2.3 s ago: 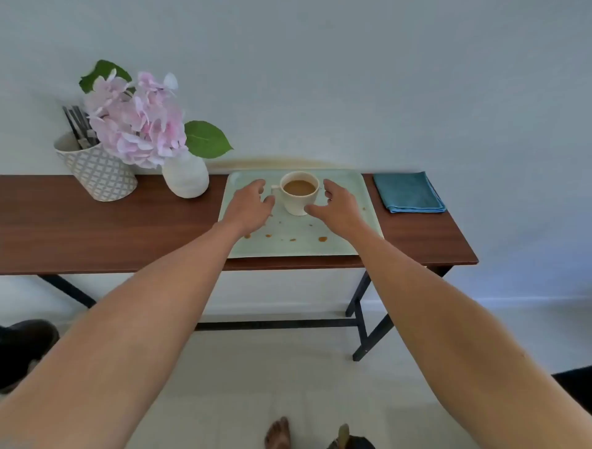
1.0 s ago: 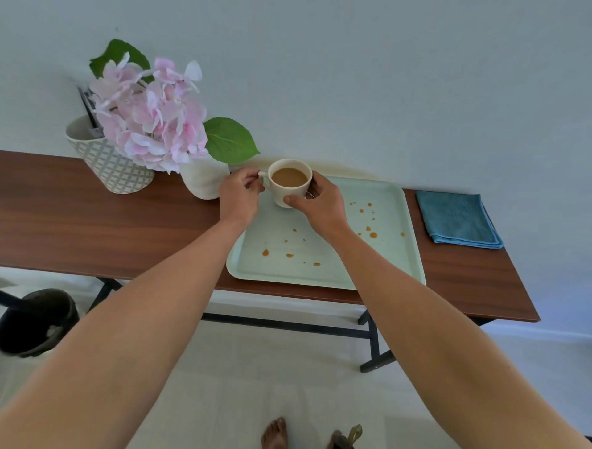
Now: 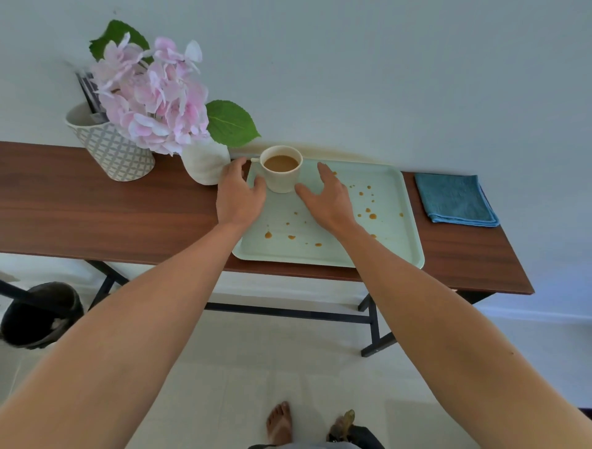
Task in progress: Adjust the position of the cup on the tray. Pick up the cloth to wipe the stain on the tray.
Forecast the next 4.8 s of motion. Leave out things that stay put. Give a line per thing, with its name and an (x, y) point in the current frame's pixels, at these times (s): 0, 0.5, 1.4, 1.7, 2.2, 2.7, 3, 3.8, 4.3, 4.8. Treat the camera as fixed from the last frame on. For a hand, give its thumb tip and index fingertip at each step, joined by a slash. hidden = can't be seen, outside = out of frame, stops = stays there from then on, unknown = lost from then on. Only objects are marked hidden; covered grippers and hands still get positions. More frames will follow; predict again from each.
folded blue cloth: (454, 199) (454, 199) (455, 201) (452, 204) (465, 180) (420, 180) (382, 194) (383, 205) (387, 200) (349, 184)
left hand: (259, 177)/(247, 162) (351, 223)/(325, 190) (441, 191)/(427, 185) (429, 186)/(422, 180) (441, 160)/(441, 151) (398, 156)/(398, 147) (359, 190)/(359, 160) (303, 201)/(296, 206) (246, 202)/(248, 186) (244, 202)/(249, 185)
right hand: (297, 184)/(322, 163) (396, 213)/(419, 187) (485, 196)/(488, 185) (473, 192)/(474, 184) (497, 169)/(496, 157) (461, 161)/(464, 140) (415, 188)/(404, 170) (356, 196)/(375, 190) (362, 195)/(379, 180) (326, 188)/(331, 169)

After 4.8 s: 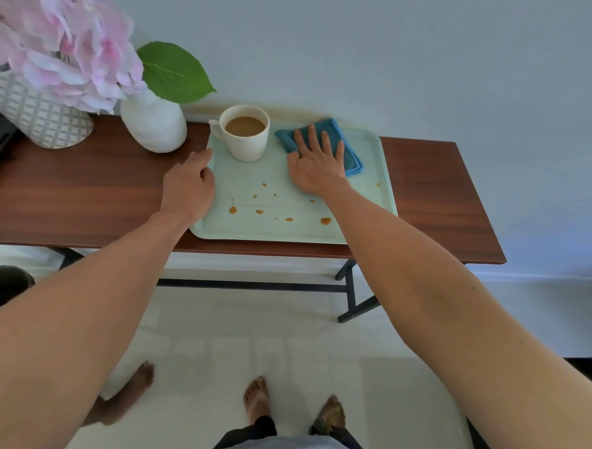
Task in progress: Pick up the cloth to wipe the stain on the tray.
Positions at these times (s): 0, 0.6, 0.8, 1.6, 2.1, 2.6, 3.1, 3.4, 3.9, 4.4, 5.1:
folded blue cloth: (322, 148) (359, 155) (329, 148) (324, 151) (356, 161) (361, 201) (289, 196) (284, 201) (267, 189) (338, 210) (251, 193)
left hand: (203, 170)/(208, 150) (203, 171)/(207, 149) (202, 170)/(207, 149) (203, 171)/(208, 150) (204, 171)/(208, 151) (203, 170)/(207, 149) (203, 169)/(208, 148) (197, 168)/(206, 148) (195, 168)/(205, 148) (194, 168)/(205, 147) (201, 152)/(215, 179)
right hand: (296, 152)/(301, 131) (334, 158)/(340, 137) (303, 153)/(306, 131) (298, 158)/(300, 136) (330, 164)/(333, 143) (333, 200)/(338, 177) (254, 203)/(262, 175) (267, 224)/(247, 201) (243, 208)/(231, 184) (331, 224)/(302, 210) (219, 214)/(212, 185)

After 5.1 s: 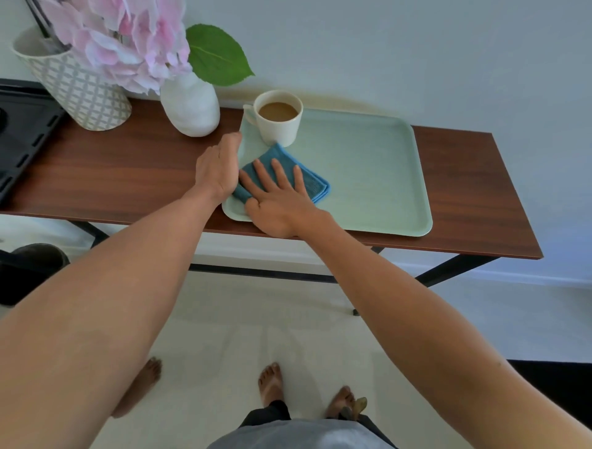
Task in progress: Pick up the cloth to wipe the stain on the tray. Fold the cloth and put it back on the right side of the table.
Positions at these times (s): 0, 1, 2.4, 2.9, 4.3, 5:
folded blue cloth: (281, 177) (324, 173) (370, 173) (341, 138) (460, 166) (440, 173)
left hand: (235, 135)/(246, 162) (228, 158)/(229, 136) (305, 179)/(285, 168) (307, 181)/(285, 155) (478, 123)/(466, 129) (457, 170)/(444, 149)
right hand: (250, 197)/(243, 169) (300, 186)/(291, 162) (361, 192)/(348, 168) (327, 154)/(318, 133) (529, 164)/(528, 159) (502, 178)/(495, 159)

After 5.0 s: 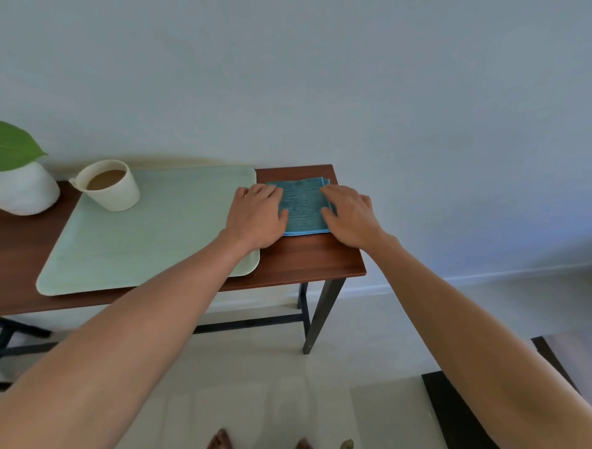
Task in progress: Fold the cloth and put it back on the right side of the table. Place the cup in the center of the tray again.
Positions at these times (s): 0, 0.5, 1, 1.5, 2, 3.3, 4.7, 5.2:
white cup of coffee: (108, 185) (108, 185) (108, 185) (108, 185) (107, 185) (159, 192) (163, 206) (163, 206)
folded blue cloth: (302, 206) (298, 195) stops
left hand: (284, 206)/(276, 189) (283, 200)/(273, 181) (220, 184)/(204, 162) (62, 202)/(57, 194) (63, 192)/(68, 182) (119, 190)/(127, 184) (115, 209)/(111, 189) (70, 234)/(74, 227)
right hand: (327, 206)/(324, 189) (316, 201)/(318, 181) (256, 183)/(259, 167) (132, 200)/(155, 167) (102, 209)/(134, 174) (148, 215)/(162, 184) (170, 225)/(202, 187) (244, 224)/(256, 205)

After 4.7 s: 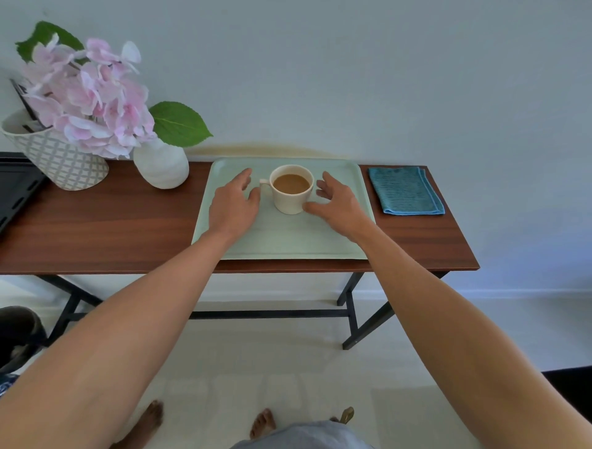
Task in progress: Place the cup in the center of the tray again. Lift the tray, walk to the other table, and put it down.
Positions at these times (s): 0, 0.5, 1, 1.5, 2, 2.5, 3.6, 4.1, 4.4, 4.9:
white cup of coffee: (291, 189) (291, 189) (291, 189) (313, 174) (417, 219) outside outside outside outside outside
pale green tray: (286, 209) (286, 209) (287, 210) (306, 196) (398, 241) outside outside outside outside outside
left hand: (257, 188)/(249, 170) (214, 207)/(210, 201) (205, 208)/(205, 194) (218, 188)/(219, 167) (311, 199)/(318, 178) (511, 290)/(507, 267) outside outside outside outside
right hand: (304, 206)/(325, 175) (363, 212)/(372, 195) (363, 210)/(366, 199) (397, 202)/(400, 180) (513, 288)/(525, 266) outside outside outside outside outside

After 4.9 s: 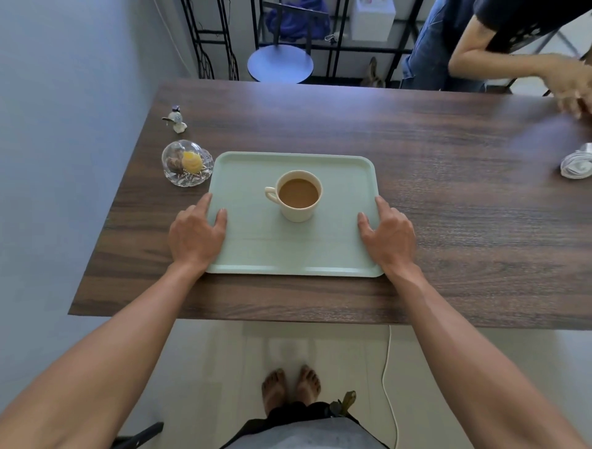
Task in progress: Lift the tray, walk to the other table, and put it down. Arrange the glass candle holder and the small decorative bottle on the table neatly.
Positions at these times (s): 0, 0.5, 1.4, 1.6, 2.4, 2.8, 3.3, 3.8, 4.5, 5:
glass candle holder: (187, 163) (187, 163) (187, 163) (187, 163) (187, 160) (178, 137) (223, 104) (234, 120) (233, 116) (229, 114)
left hand: (222, 210)/(206, 194) (223, 204)/(208, 189) (171, 180)/(147, 156) (168, 176)/(151, 151) (177, 182)/(155, 137) (175, 159)/(162, 116) (222, 127)/(207, 92) (233, 140)/(213, 110) (233, 134)/(224, 116) (157, 93)/(161, 88)
right hand: (364, 213)/(382, 197) (363, 208)/(380, 193) (243, 147)/(251, 114) (199, 165)/(212, 134) (187, 179)/(201, 129) (183, 161)/(194, 109) (232, 127)/(232, 97) (241, 140)/(244, 107) (244, 133)/(247, 112) (241, 89)/(235, 77)

